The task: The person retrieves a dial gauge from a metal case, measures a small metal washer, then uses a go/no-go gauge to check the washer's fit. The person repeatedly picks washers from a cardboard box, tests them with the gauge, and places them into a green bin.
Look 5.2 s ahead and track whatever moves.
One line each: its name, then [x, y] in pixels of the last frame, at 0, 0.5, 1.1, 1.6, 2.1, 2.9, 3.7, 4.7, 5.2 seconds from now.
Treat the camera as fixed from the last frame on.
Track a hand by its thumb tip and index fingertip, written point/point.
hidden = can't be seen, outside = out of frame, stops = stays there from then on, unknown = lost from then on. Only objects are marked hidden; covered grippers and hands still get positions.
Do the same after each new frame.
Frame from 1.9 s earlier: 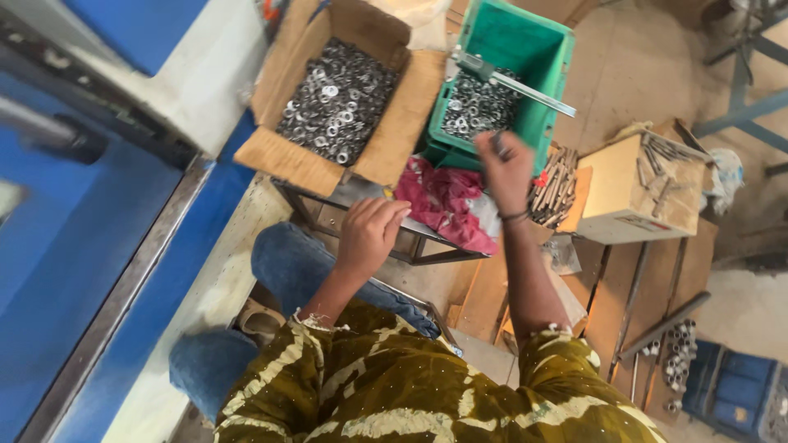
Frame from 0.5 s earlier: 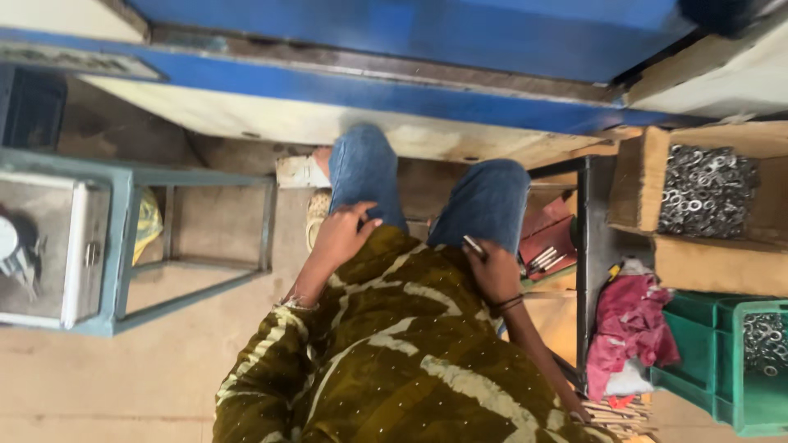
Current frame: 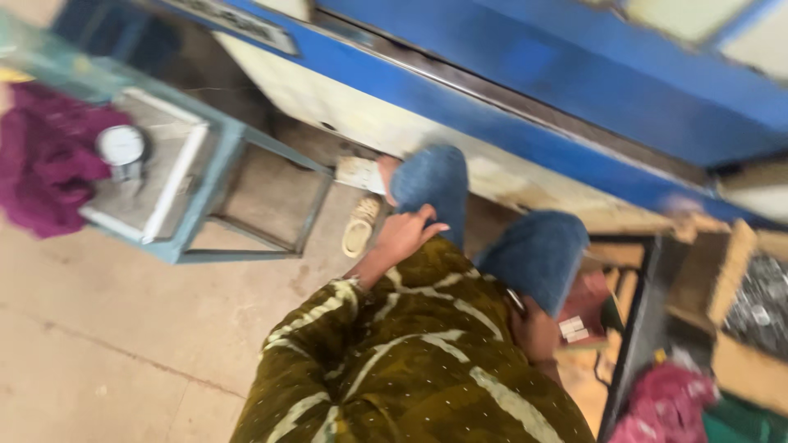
steel cylindrical plug gauge: [515, 299] [563, 280] [487, 221] [465, 204] [502, 205] [654, 331] [669, 327] [665, 279] [677, 273]
left hand: [442, 225]/[426, 215] [432, 190]/[424, 191] [454, 177]/[447, 197] [430, 162]/[433, 177] [479, 161]/[474, 183] [649, 286]/[656, 293] [694, 301]/[691, 316] [717, 267]/[706, 277] [722, 258]/[715, 270]
right hand: [509, 303]/[518, 301] [550, 272]/[564, 292] [470, 225]/[467, 236] [455, 214]/[449, 220] [488, 212]/[480, 218] [637, 324]/[637, 321] [684, 349]/[685, 329] [690, 298]/[687, 297] [701, 300]/[709, 287]

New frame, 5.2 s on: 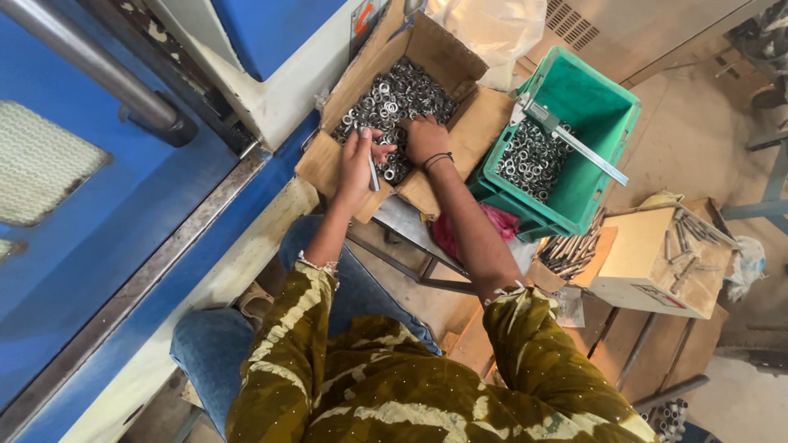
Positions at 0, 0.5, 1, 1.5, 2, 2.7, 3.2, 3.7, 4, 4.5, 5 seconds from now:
steel cylindrical plug gauge: [372, 169] [372, 165] [371, 165] [372, 166] [371, 165] [336, 203] [243, 258] [139, 203] [139, 138] [166, 150] [143, 182]
small metal washer: hidden hidden hidden hidden [397, 125] [391, 165] [332, 211] [278, 210] [268, 225] [278, 223] [265, 217]
blue sliding machine door with windows: [62, 185] [62, 185] [62, 185] [62, 185] [62, 185] [62, 185] [62, 185] [62, 185] [62, 185] outside outside
left hand: [365, 132]/[378, 136] [365, 129]/[378, 134] [366, 129]/[380, 132] [368, 128]/[381, 132] [366, 129]/[379, 133] [319, 169]/[338, 167] [214, 210]/[235, 204] [89, 162]/[151, 130] [60, 67]/[160, 89] [112, 85]/[179, 111] [102, 129]/[162, 175]
right hand: [411, 141]/[402, 129] [411, 135]/[405, 134] [402, 137]/[396, 135] [403, 138]/[395, 131] [402, 131]/[392, 117] [396, 157]/[390, 146] [340, 203]/[329, 194] [328, 209]/[295, 194] [326, 227]/[285, 206] [319, 213]/[290, 211] [324, 207]/[283, 203]

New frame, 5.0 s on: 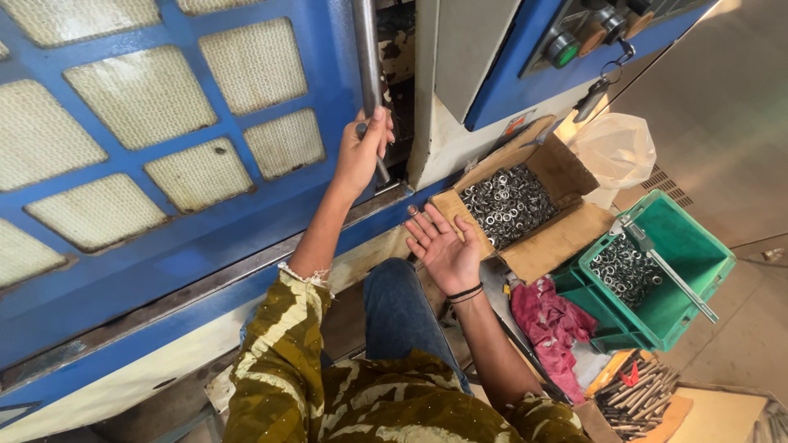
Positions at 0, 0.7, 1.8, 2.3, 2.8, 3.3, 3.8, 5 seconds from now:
small metal washer: [411, 209] [404, 221] [411, 232] [414, 233] [412, 232] [408, 227] [411, 230] [424, 222]
right hand: [457, 216]/[426, 205] [449, 223]/[417, 216] [449, 229]/[421, 225] [449, 230]/[423, 227] [448, 231]/[420, 225] [451, 231]/[421, 225] [452, 232]/[423, 227] [473, 226]/[437, 212]

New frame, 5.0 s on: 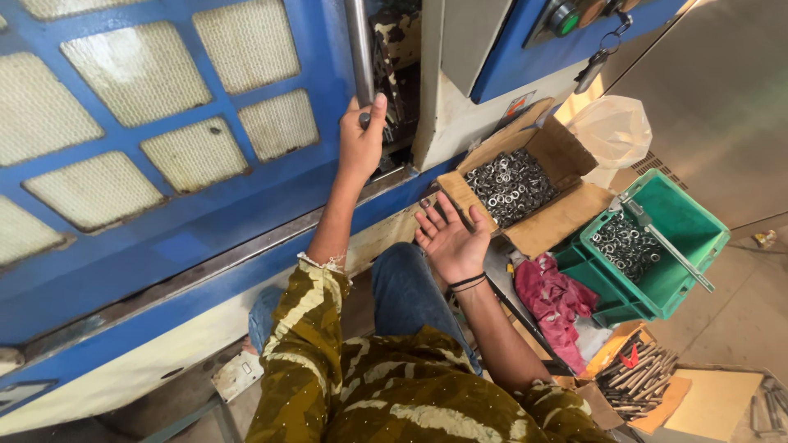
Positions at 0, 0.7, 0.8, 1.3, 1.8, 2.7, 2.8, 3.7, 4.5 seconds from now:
steel cylindrical plug gauge: [366, 122] [198, 187] [160, 200] outside outside outside outside outside [175, 222]
small metal washer: [425, 203] [293, 202] [265, 203] [193, 228] [128, 166] [105, 120] [90, 126] [84, 133] hidden
blue sliding machine door with windows: [166, 138] [7, 204] outside outside outside outside outside outside outside
left hand: [380, 99]/[380, 129] [205, 153]/[227, 168] [161, 166]/[184, 178] outside/[3, 244] outside outside outside outside [172, 187]/[176, 198]
right hand: [474, 206]/[438, 193] [354, 194]/[306, 187] [325, 192]/[276, 188] [231, 208]/[198, 216] [132, 145]/[114, 150] [133, 141]/[114, 111] [130, 144]/[110, 114] [119, 166]/[95, 131] [272, 176]/[273, 147]

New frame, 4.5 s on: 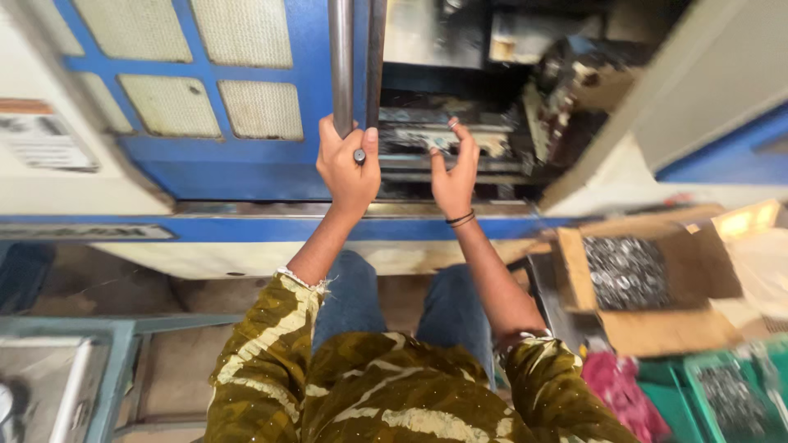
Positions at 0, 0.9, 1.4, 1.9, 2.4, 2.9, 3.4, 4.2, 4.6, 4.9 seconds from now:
steel cylindrical plug gauge: [359, 156] [567, 171] [434, 171] [293, 154] [340, 110] outside outside [321, 30] [319, 9] outside
small metal washer: [454, 122] [618, 179] [511, 177] [427, 154] [406, 100] hidden hidden hidden hidden outside
blue sliding machine door with windows: [209, 92] [362, 108] [258, 100] [177, 88] [150, 51] stops
left hand: [375, 127]/[368, 137] [603, 159]/[580, 167] [464, 145]/[452, 152] [304, 121]/[320, 145] [376, 87]/[342, 80] outside [366, 4]/outside [382, 28]/outside [372, 16]/[367, 0] [387, 20]/[389, 13]
right hand: [434, 149]/[450, 124] [583, 202]/[617, 179] [502, 194]/[513, 177] [421, 173]/[428, 156] [402, 126]/[408, 107] outside outside outside outside outside

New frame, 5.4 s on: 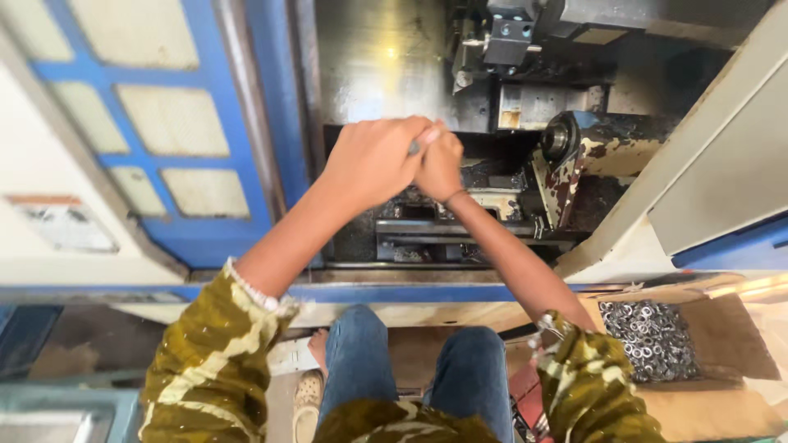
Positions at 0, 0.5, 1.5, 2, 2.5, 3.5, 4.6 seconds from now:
steel cylindrical plug gauge: [414, 146] [303, 212] [575, 239] [619, 246] [599, 304] outside [595, 434]
small metal washer: [393, 70] [449, 172] outside outside outside hidden hidden
blue sliding machine door with windows: [172, 141] [240, 184] [381, 178] [426, 172] [496, 226] stops
left hand: [422, 141]/[420, 135] [308, 180]/[330, 174] [609, 229]/[609, 234] [654, 235]/[657, 236] [626, 290]/[639, 276] outside [620, 440]/outside
right hand: [406, 153]/[416, 128] [431, 205]/[448, 174] outside outside [650, 441]/[680, 439] outside [627, 434]/[651, 431]

